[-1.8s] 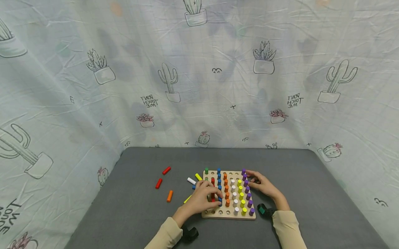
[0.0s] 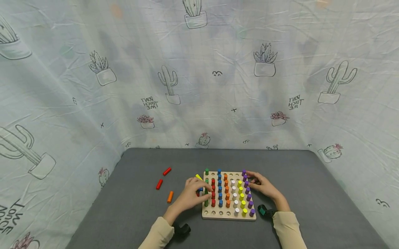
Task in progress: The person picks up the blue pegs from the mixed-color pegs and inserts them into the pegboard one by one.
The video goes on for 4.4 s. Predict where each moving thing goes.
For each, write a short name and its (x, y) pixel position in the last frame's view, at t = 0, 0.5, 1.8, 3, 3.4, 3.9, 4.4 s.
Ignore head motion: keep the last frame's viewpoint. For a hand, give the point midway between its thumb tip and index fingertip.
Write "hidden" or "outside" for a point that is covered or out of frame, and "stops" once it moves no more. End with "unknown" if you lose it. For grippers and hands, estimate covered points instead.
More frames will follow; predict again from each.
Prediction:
blue peg: (195, 188) (195, 188) (198, 188) (199, 183) (200, 182) (202, 181) (206, 182)
left hand: (210, 195) (203, 192) (199, 191) (199, 185) (200, 185) (202, 183) (206, 184)

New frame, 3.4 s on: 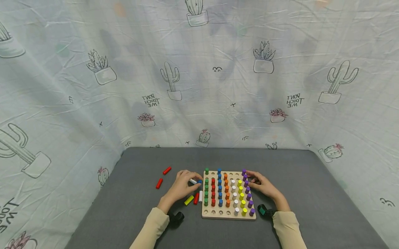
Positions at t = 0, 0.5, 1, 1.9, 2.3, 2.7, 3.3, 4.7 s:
blue peg: (199, 181) (201, 180) (205, 181) (214, 188) (218, 194) (219, 198) (220, 205) (220, 209)
left hand: (199, 184) (201, 182) (206, 184) (214, 192) (217, 196) (219, 201) (220, 208) (220, 212)

